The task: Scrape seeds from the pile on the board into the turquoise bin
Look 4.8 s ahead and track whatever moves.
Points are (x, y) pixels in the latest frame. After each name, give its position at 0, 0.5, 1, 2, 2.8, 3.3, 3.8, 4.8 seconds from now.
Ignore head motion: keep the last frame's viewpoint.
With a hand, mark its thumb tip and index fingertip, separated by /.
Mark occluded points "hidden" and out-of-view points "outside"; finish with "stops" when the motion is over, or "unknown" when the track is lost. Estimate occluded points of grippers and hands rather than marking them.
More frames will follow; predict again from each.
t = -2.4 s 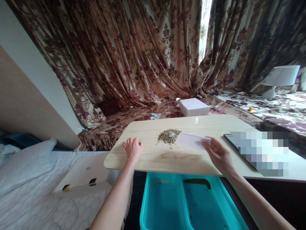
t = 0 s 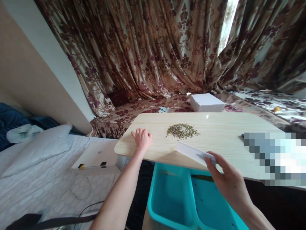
white paper card: (195, 154) (200, 147) (205, 142) (200, 149) (199, 132) (205, 133) (208, 135) (203, 136)

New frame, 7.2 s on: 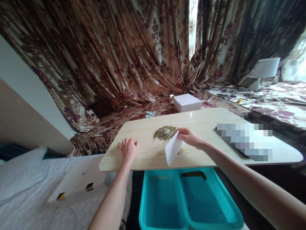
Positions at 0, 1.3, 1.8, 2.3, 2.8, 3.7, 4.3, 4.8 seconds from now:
white paper card: (173, 149) (193, 128) (196, 130) (195, 130) (193, 130) (192, 131) (194, 130) (195, 133)
right hand: (180, 137)/(176, 137) (202, 128)/(201, 126) (206, 129)/(204, 126) (205, 128)/(203, 124) (204, 128)/(202, 125) (203, 128)/(200, 125) (204, 127)/(202, 124) (207, 129)/(204, 127)

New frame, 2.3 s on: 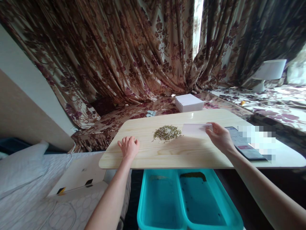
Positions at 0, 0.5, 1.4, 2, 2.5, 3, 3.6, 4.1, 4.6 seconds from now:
white paper card: (196, 131) (195, 131) (194, 132) (195, 131) (197, 134) (201, 142) (210, 148) (192, 132) (192, 134)
right hand: (206, 129)/(205, 125) (206, 129)/(204, 126) (205, 129)/(202, 126) (206, 129)/(204, 125) (209, 131)/(205, 128) (214, 138)/(210, 136) (224, 144)/(221, 140) (204, 130)/(200, 126) (203, 132)/(200, 130)

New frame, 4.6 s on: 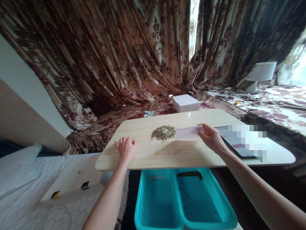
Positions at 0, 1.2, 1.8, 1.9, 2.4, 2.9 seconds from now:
white paper card: (188, 134) (189, 132) (202, 147) (205, 149) (187, 131) (184, 130)
right hand: (199, 131)/(196, 129) (200, 130)/(198, 126) (213, 140)/(211, 138) (216, 142)/(214, 141) (199, 130)/(196, 127) (195, 128)/(192, 125)

